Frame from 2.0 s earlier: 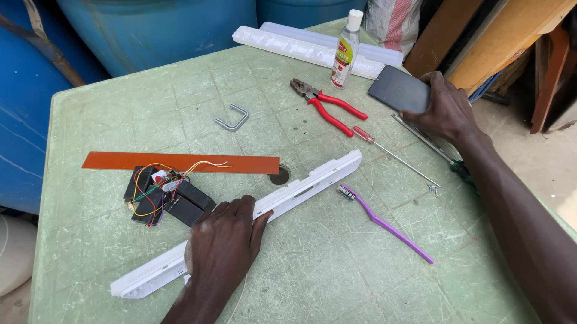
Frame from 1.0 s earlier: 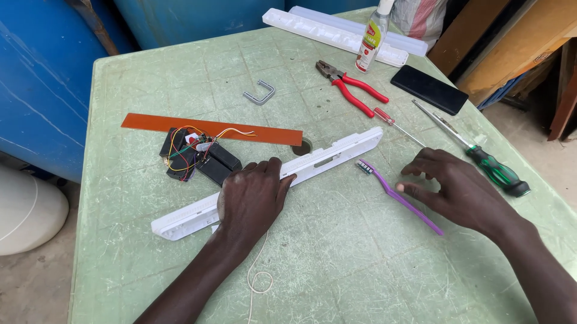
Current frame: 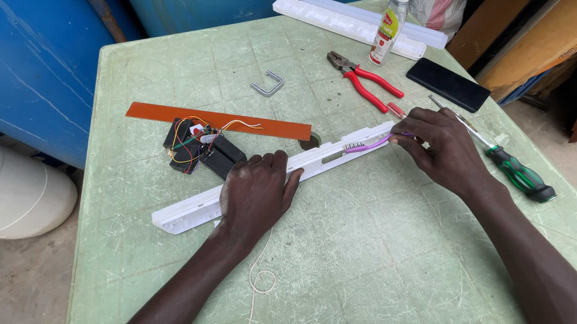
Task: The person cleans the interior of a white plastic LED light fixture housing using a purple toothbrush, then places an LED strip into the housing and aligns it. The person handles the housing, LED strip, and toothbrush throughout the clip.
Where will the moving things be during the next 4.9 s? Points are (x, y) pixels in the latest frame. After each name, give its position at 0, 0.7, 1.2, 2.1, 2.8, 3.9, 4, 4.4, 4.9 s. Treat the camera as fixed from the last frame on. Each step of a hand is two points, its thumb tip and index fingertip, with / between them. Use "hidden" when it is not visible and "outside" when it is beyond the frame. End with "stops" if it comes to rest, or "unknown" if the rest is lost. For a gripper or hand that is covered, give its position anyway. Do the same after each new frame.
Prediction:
purple toothbrush: (391, 138) (394, 128) (387, 128) (393, 125) (394, 148) (370, 151) (375, 146) (361, 149) (338, 157)
right hand: (392, 139)/(392, 134) (393, 130)/(392, 125) (385, 132)/(385, 128) (388, 130)/(390, 125) (395, 156)/(388, 148) (371, 158)/(366, 146) (378, 152)/(373, 139) (364, 153)/(359, 142) (336, 161)/(333, 153)

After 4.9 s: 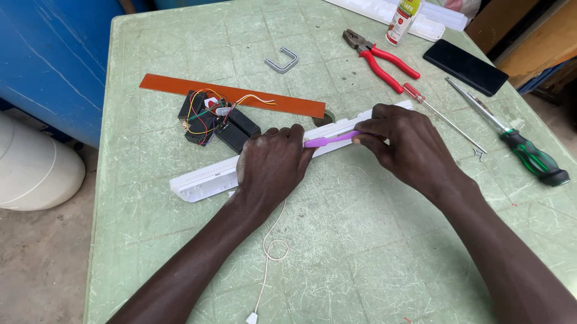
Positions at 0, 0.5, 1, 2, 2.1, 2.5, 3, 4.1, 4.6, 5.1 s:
white plastic light fixture housing: (306, 138) (302, 140) (307, 139) (332, 123) (327, 124) (326, 121) (324, 124) (317, 124) stops
purple toothbrush: (354, 135) (388, 117) (381, 74) (369, 112) (357, 130) (357, 137) (358, 136) (320, 166) stops
left hand: (313, 147)/(293, 143) (311, 148)/(293, 139) (239, 207)/(250, 196) (299, 203)/(303, 180) (294, 203)/(300, 185) (294, 202)/(299, 186) (292, 199)/(294, 188) (288, 191)/(292, 176) stops
right hand: (353, 138)/(350, 131) (383, 130)/(384, 99) (376, 89)/(377, 67) (373, 114)/(367, 113) (359, 131)/(355, 137) (360, 140)/(354, 141) (360, 140)/(351, 141) (325, 176)/(322, 169) (326, 173)/(328, 166) (321, 176)/(320, 168)

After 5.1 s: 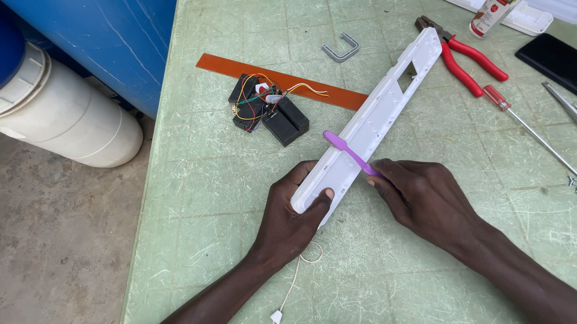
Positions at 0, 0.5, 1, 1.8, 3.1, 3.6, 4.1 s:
white plastic light fixture housing: (371, 122) (372, 123) (373, 122) (370, 120) (359, 115) (363, 112) (371, 119)
purple toothbrush: (368, 168) (373, 162) (389, 151) (352, 195) (388, 158) (388, 167) (411, 157)
left hand: (329, 191)/(334, 178) (330, 193)/(335, 175) (331, 192)/(337, 173) (330, 189)/(331, 180) (335, 203)/(340, 157) (337, 201)/(341, 162) (337, 210)/(343, 163)
right hand: (370, 181)/(370, 172) (377, 175)/(381, 169) (393, 165)/(395, 159) (358, 210)/(364, 200) (396, 172)/(389, 161) (394, 183)/(377, 165) (421, 174)/(404, 153)

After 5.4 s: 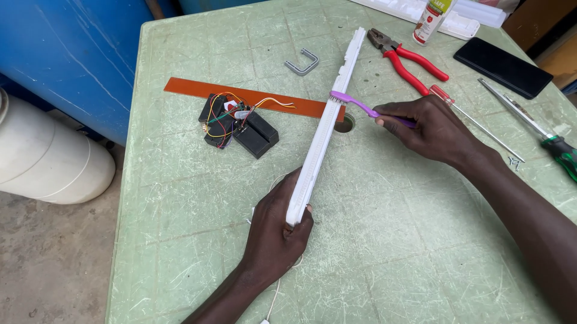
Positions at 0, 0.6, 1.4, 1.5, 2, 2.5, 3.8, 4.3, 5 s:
white plastic light fixture housing: (328, 121) (331, 120) (314, 116) (307, 112) (303, 123) (307, 120) (320, 122) (314, 112) (353, 128)
purple toothbrush: (374, 114) (384, 76) (391, 60) (389, 77) (339, 206) (343, 203) (315, 201) (353, 236) (320, 250)
left hand: (306, 211)/(309, 168) (307, 210)/(309, 167) (300, 201)/(296, 163) (302, 197)/(291, 158) (308, 203)/(299, 162) (301, 205)/(297, 158) (294, 191)/(292, 210) (281, 181)/(288, 186) (300, 202)/(306, 209)
right hand: (379, 122)/(369, 112) (386, 83)/(381, 79) (393, 68)/(389, 78) (394, 89)/(389, 96) (346, 220)/(340, 211) (347, 215)/(334, 211) (316, 210)/(333, 229) (356, 254)/(351, 244) (320, 268)/(321, 263)

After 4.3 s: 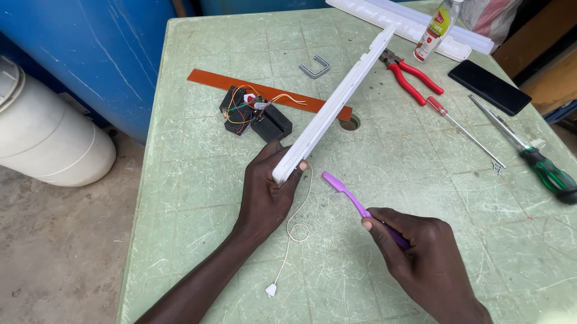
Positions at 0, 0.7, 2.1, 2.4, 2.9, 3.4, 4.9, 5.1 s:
white plastic light fixture housing: (337, 103) (371, 117) (344, 134) (332, 134) (319, 151) (332, 136) (314, 159) (318, 163)
purple toothbrush: (363, 212) (335, 221) (438, 118) (426, 117) (441, 129) (459, 124) (406, 148) (406, 142)
left hand: (304, 160)/(308, 166) (320, 180)/(324, 186) (254, 147)/(260, 140) (237, 145)/(247, 140) (193, 181)/(207, 165) (268, 215)/(277, 198) (265, 184)/(256, 142) (267, 185)/(257, 148)
right hand: (366, 227)/(360, 221) (335, 234)/(335, 234) (424, 138)/(442, 91) (426, 128)/(428, 99) (430, 140)/(421, 125) (446, 139)/(433, 128) (410, 157)/(393, 141) (417, 144)/(403, 137)

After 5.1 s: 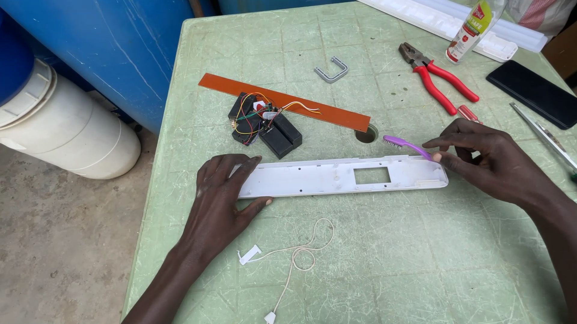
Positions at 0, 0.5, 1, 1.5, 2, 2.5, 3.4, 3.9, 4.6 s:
white plastic light fixture housing: (325, 177) (316, 178) (311, 180) (315, 178) (316, 176) (315, 176) (316, 164) (318, 172) (318, 174)
purple toothbrush: (427, 156) (380, 180) (365, 175) (371, 187) (339, 176) (432, 130) (476, 158) (477, 158) (495, 163)
left hand: (269, 199)/(260, 160) (280, 201)/(269, 165) (281, 202)/(269, 165) (281, 201)/(268, 165) (281, 200)/(267, 165) (279, 199)/(263, 159) (273, 195)/(258, 157) (275, 201)/(261, 160) (274, 200)/(261, 159)
right hand: (440, 159)/(424, 149) (391, 188)/(376, 178) (374, 181)/(362, 174) (383, 195)/(364, 183) (347, 176)/(339, 175) (434, 139)/(432, 120) (476, 166)/(472, 148) (475, 164)/(472, 142) (429, 214)/(413, 184)

